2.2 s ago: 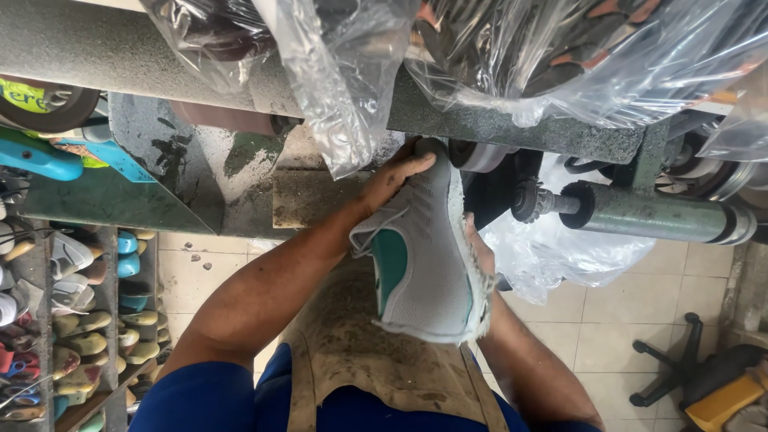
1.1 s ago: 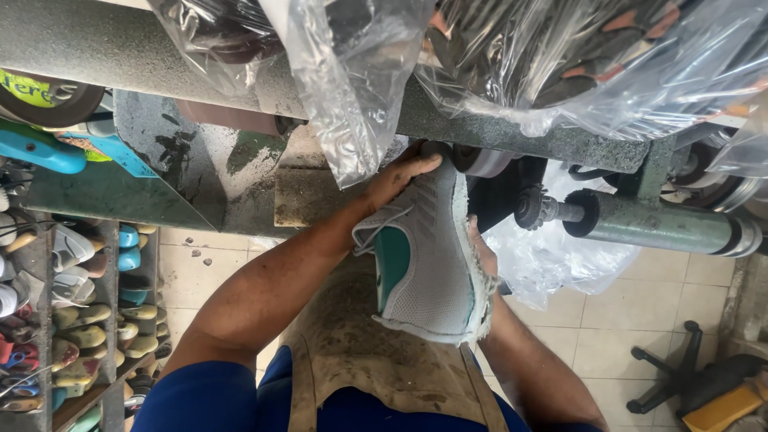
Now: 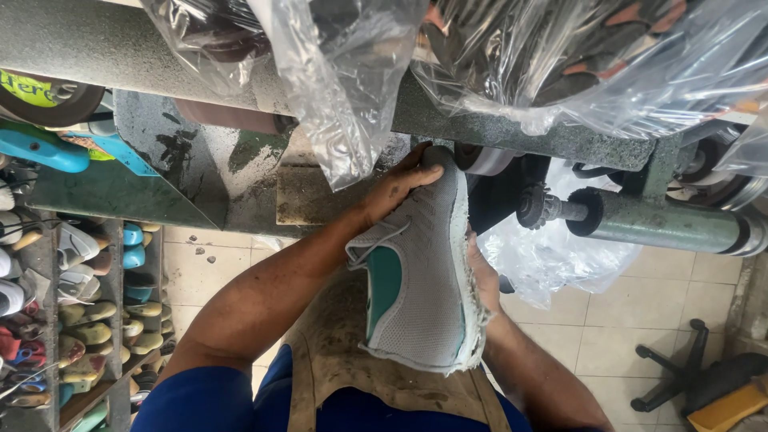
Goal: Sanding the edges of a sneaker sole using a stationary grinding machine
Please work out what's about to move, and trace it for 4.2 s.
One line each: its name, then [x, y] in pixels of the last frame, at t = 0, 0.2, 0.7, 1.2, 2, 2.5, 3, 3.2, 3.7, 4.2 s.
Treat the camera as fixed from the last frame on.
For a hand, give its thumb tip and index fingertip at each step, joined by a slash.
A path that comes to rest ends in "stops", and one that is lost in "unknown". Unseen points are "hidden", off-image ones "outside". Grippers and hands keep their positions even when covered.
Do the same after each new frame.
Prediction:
grey sneaker with teal lining: [427, 262] [431, 251] [444, 227] [438, 249] [427, 275] [443, 232] [446, 207] [448, 215] [445, 219] [416, 224]
left hand: [428, 184]/[438, 164] [431, 177]/[438, 157] [423, 162]/[437, 144] [418, 182]/[436, 167] [444, 191]/[439, 151] [425, 163]/[431, 139] [420, 154]/[433, 137] [416, 162]/[429, 147] [403, 183]/[418, 170] [402, 198]/[419, 187]
right hand: [468, 244]/[445, 227] [481, 238]/[455, 228] [471, 233]/[457, 226] [464, 241]/[460, 233] [474, 258]/[460, 229] [483, 222]/[464, 197] [510, 235]/[491, 214] [510, 240]/[491, 219] [450, 202]/[429, 180] [441, 197]/[419, 177]

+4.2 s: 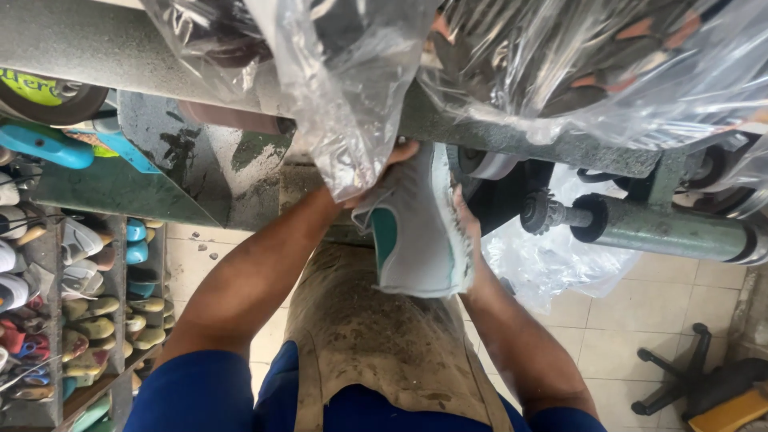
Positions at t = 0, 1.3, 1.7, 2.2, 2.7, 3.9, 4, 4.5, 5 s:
grey sneaker with teal lining: [420, 220] [447, 221] [451, 210] [450, 224] [449, 237] [438, 203] [440, 208] [438, 195] [440, 201]
left hand: [407, 194]/[424, 183] [444, 166]/[440, 141] [442, 166]/[448, 143] [441, 173]/[444, 148] [437, 189]/[438, 164] [437, 150]/[441, 146] [436, 159]/[440, 154] [447, 133]/[452, 129] [446, 157]/[452, 150]
right hand: [446, 193]/[425, 173] [495, 235]/[471, 195] [509, 210]/[479, 192] [504, 242]/[480, 207] [498, 258]/[481, 208] [464, 210]/[442, 198] [483, 222]/[457, 212] [475, 212]/[450, 203] [480, 221]/[452, 213]

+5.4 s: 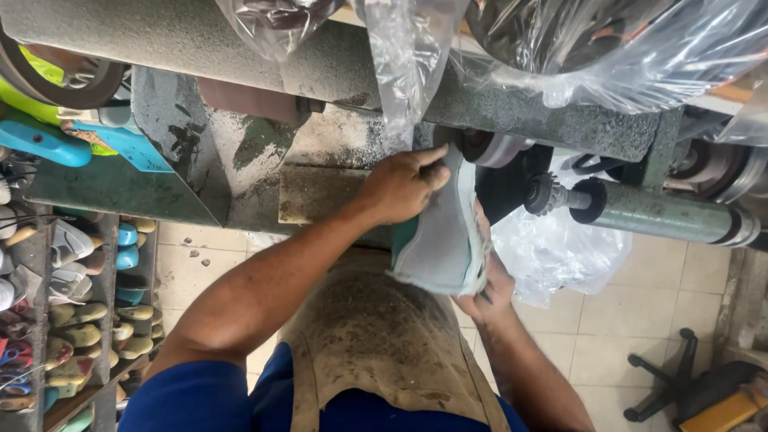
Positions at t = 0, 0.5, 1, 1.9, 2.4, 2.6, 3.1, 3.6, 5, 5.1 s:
grey sneaker with teal lining: [444, 223] [451, 210] [451, 215] [454, 243] [456, 213] [450, 227] [458, 217] [457, 206] [374, 359] [388, 342]
left hand: [449, 175]/[454, 149] [451, 157]/[457, 142] [450, 162]/[451, 143] [461, 176]/[457, 158] [450, 133]/[449, 129] [446, 157]/[440, 143] [449, 155]/[442, 152] [453, 152]/[446, 156] [367, 318]/[386, 265] [376, 301]/[386, 259]
right hand: [494, 235]/[467, 210] [492, 234]/[466, 217] [500, 234]/[471, 217] [498, 291]/[494, 226] [515, 237]/[480, 214] [508, 260]/[476, 243] [517, 244]/[480, 228] [514, 224]/[470, 209] [397, 421]/[426, 340] [420, 429]/[449, 342]

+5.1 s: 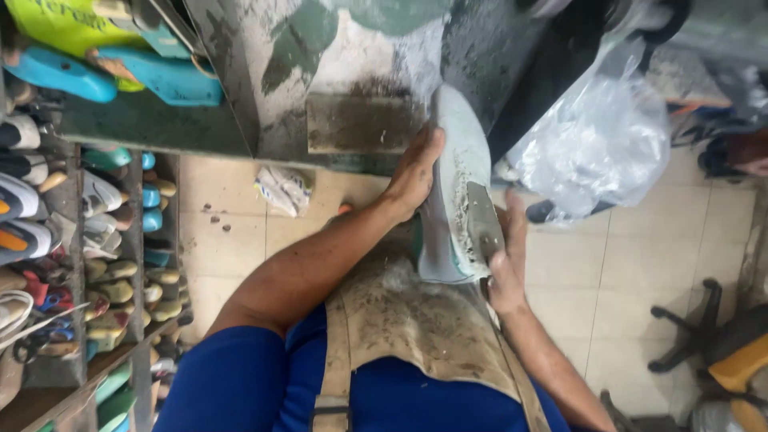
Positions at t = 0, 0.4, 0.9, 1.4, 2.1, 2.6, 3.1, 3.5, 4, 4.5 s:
grey sneaker with teal lining: [457, 190] [487, 156] [471, 143] [517, 82] [529, 46] [536, 31] [534, 27] [529, 19] [498, 38] [500, 33]
left hand: [452, 127]/[447, 115] [380, 95]/[397, 66] [455, 68]/[451, 61] [555, 80]/[492, 37] [586, 11]/[530, 1] outside outside [567, 1]/outside [500, 103]/[491, 5] [491, 92]/[502, 3]
right hand: [500, 259]/[516, 194] [556, 198]/[562, 144] [572, 138]/[541, 109] [528, 54]/[502, 61] [542, 27]/[516, 36] outside/[515, 5] outside/[499, 0] outside [523, 29]/[502, 22] [534, 29]/[522, 3]

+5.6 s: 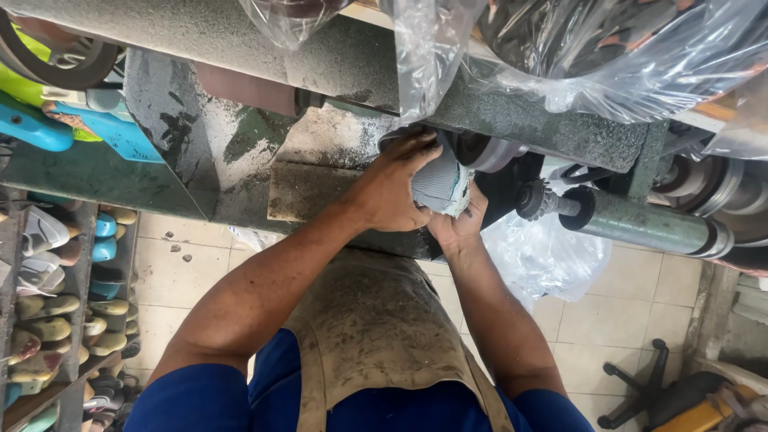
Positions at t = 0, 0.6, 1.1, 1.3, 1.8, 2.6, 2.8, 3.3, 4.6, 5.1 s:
grey sneaker with teal lining: [439, 180] [439, 173] [437, 169] [434, 168] [420, 218] [421, 210] [416, 209] [418, 211] [413, 212] [410, 216]
left hand: [426, 212]/[441, 147] [419, 203]/[441, 138] [416, 197]/[439, 134] [418, 195]/[439, 134] [416, 224]/[420, 174] [427, 180]/[413, 155] [431, 171]/[414, 152] [432, 174]/[414, 156] [431, 157]/[412, 133] [428, 154]/[415, 141]
right hand: [468, 168]/[448, 158] [465, 167]/[445, 157] [462, 168]/[444, 158] [459, 166]/[442, 156] [446, 216]/[447, 193] [427, 215]/[447, 168] [433, 207]/[446, 167] [439, 212]/[445, 172] [438, 199]/[442, 164] [440, 202]/[441, 167]

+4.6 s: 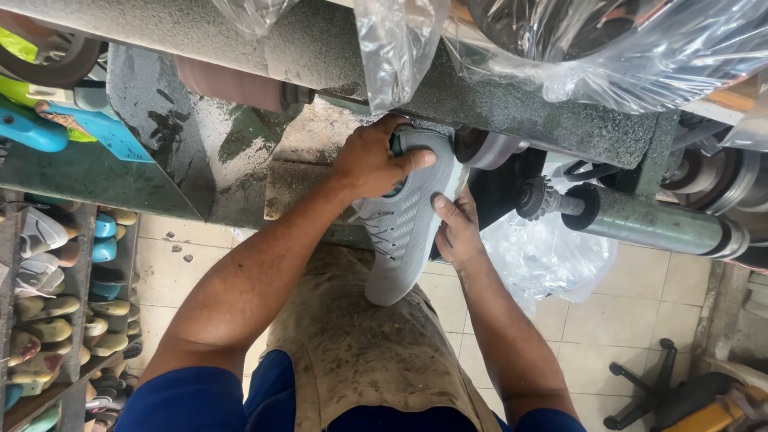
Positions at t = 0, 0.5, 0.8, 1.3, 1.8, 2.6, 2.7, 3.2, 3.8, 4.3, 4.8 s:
grey sneaker with teal lining: [410, 210] [406, 215] [413, 219] [420, 240] [426, 250] [434, 228] [437, 222] [436, 246] [440, 237] [435, 246] [427, 215]
left hand: [428, 153]/[408, 128] [425, 149]/[411, 136] [429, 141]/[398, 139] [421, 159]/[411, 157] [430, 184]/[420, 171] [425, 130]/[412, 137] [430, 124]/[418, 135] [424, 146]/[412, 149] [411, 167]/[425, 149] [422, 147]/[409, 147] [411, 139]/[421, 130]
right hand: [436, 196]/[440, 160] [437, 199]/[439, 163] [447, 177]/[453, 148] [474, 207]/[461, 170] [478, 186]/[470, 167] [463, 171]/[458, 169] [463, 165]/[458, 163] [466, 172]/[456, 169] [472, 171]/[457, 181] [471, 177]/[462, 164] [456, 172]/[447, 173]

